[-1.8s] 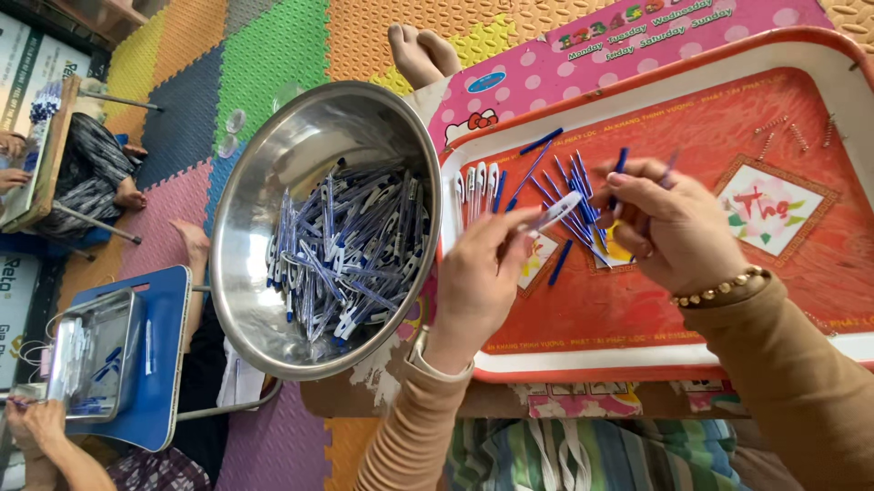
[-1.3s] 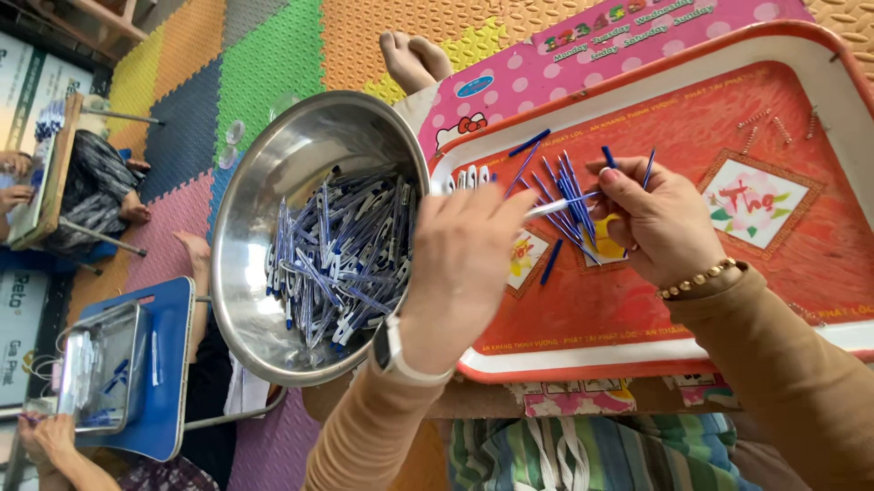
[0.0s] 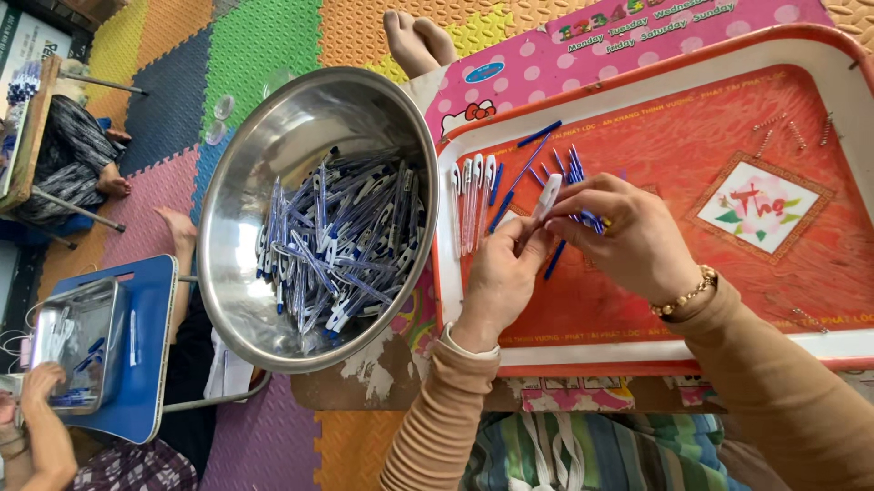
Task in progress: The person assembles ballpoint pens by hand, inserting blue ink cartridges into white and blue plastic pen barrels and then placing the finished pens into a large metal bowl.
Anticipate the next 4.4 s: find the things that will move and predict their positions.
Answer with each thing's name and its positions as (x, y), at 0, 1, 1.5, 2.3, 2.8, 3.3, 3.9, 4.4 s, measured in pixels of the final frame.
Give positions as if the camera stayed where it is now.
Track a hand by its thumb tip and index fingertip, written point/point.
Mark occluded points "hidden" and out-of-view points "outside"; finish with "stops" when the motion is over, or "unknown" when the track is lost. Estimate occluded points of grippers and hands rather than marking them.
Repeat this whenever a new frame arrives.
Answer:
clear pen barrel with white clip: (542, 210) (486, 194) stops
clear pen barrel with white clip: hidden hidden hidden (526, 231) (557, 255) (537, 227) (541, 231) (529, 223)
thin blue rod: hidden (661, 173) (612, 171) hidden hidden hidden hidden hidden
left hand: (546, 228)/(551, 232) (414, 258)/(412, 223) (393, 235)/(387, 207) (548, 234)/(529, 223) (537, 249)/(554, 228) (539, 239)/(538, 214) (550, 245)/(541, 211) (538, 237)/(532, 213)
right hand: (559, 219)/(554, 215) (639, 189)/(648, 186) (625, 175)/(607, 170) (596, 193)/(589, 194) (589, 197)/(583, 190) (564, 225)/(552, 222) (557, 229)/(549, 221) (558, 221)/(552, 214)

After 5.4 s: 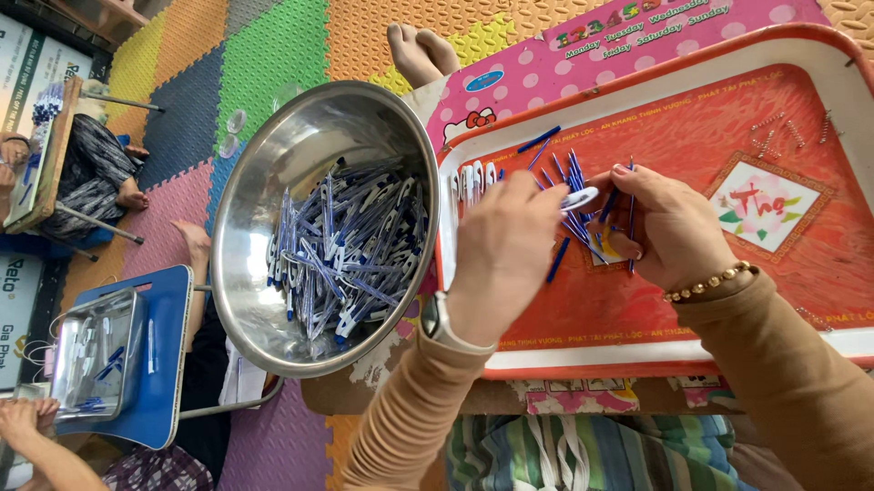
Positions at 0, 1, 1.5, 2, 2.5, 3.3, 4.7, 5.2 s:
clear pen barrel with white clip: (563, 207) (544, 234) (516, 234) (517, 214) (472, 197) hidden hidden hidden
thin blue rod: (631, 170) (635, 167) (605, 183) (728, 142) (845, 103) hidden hidden hidden
blue pen plunger: (608, 206) (620, 167) (615, 185) (610, 200) (606, 215) hidden hidden hidden
left hand: (555, 209)/(561, 199) (541, 243)/(534, 250) (526, 241)/(532, 244) (525, 224)/(526, 211) (487, 238)/(477, 187) (369, 242)/(365, 230) (529, 258)/(527, 228) (529, 256)/(525, 227)
right hand: (614, 169)/(591, 183) (618, 173)/(598, 168) (587, 198)/(587, 166) (583, 204)/(585, 196) (801, 111)/(805, 108) (559, 208)/(543, 201) (544, 230)/(529, 230) (541, 223)/(534, 224)

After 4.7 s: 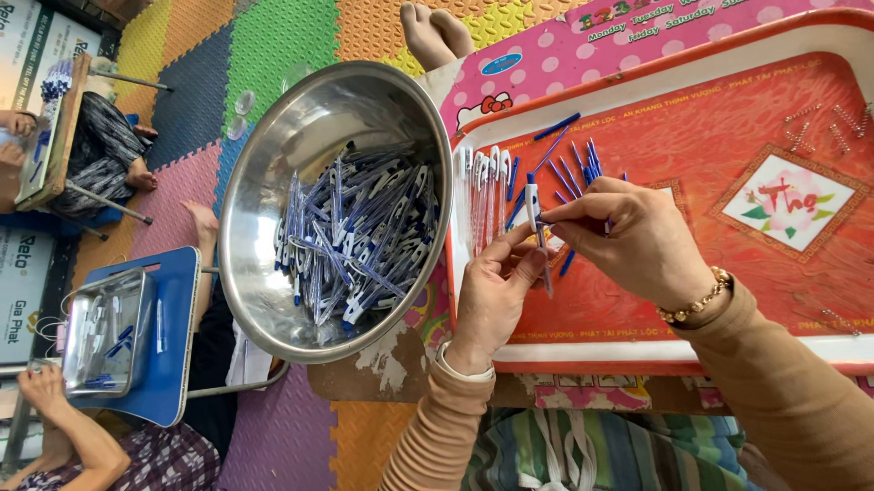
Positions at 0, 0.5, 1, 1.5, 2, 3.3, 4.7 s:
clear pen barrel with white clip: (538, 232) (540, 230) (554, 236) (561, 240) (542, 237) (558, 220) (488, 187)
thin blue rod: hidden hidden hidden (633, 181) hidden (656, 153) outside
blue pen plunger: (530, 179) (534, 174) (558, 180) (585, 188) (640, 182) (643, 149) hidden
left hand: (542, 252)/(542, 220) (543, 250)/(540, 220) (546, 252)/(570, 244) (547, 258)/(575, 253) (533, 261)/(550, 240) (550, 238)/(541, 245) (486, 237)/(491, 189)
right hand: (559, 223)/(544, 223) (557, 216)/(549, 217) (564, 195)/(561, 205) (591, 176)/(574, 184) (643, 155)/(629, 157) (632, 155)/(611, 145) (823, 106)/(846, 95)

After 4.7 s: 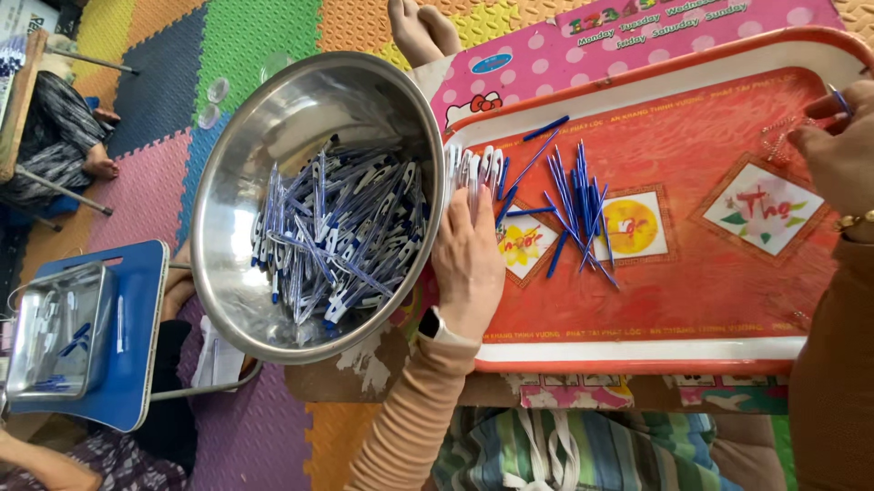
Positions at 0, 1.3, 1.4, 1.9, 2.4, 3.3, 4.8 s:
clear pen barrel with white clip: hidden (396, 165) (439, 183) (519, 204) (519, 211) (549, 226) (526, 200)
thin blue rod: (839, 100) hidden hidden hidden hidden (604, 171) (630, 152)
blue pen plunger: hidden (398, 119) (417, 123) (522, 146) (528, 162) hidden (612, 148)
left hand: (475, 234)/(481, 186) (406, 207)/(400, 177) (449, 223)/(449, 197) (519, 233)/(512, 194) (520, 236)/(516, 198) (531, 256)/(552, 235) (547, 238)/(541, 232)
right hand: (791, 119)/(812, 109) (549, 198)/(537, 191) (541, 203)/(530, 193) (541, 208)/(532, 200) (543, 213)/(528, 208) (574, 169)/(562, 172) (603, 153)/(589, 144)

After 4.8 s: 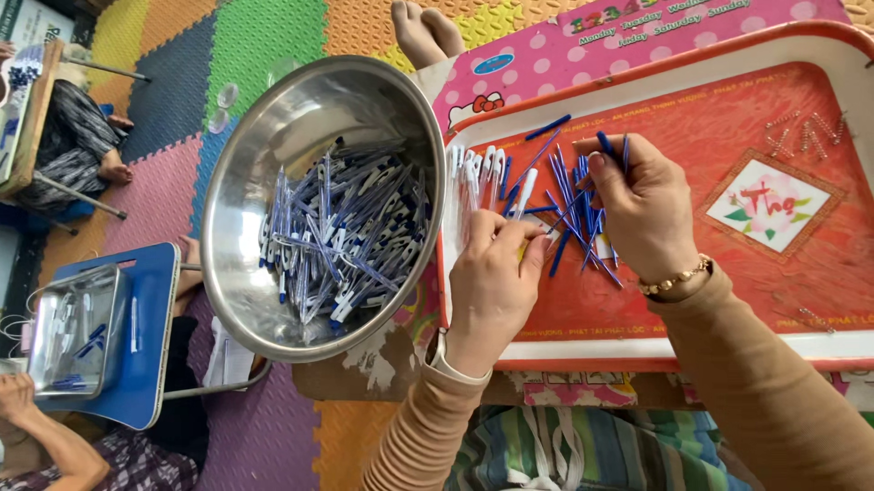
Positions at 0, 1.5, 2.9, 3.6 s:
clear pen barrel with white clip: (522, 202) (492, 192) hidden hidden
clear pen barrel with white clip: hidden hidden (501, 200) (516, 212)
left hand: (544, 239)/(538, 233) (489, 285)/(499, 246) (508, 226)/(497, 198) (523, 230)/(515, 201)
right hand: (598, 154)/(585, 145) (797, 69)/(798, 81) (546, 207)/(536, 192) (537, 212)/(525, 207)

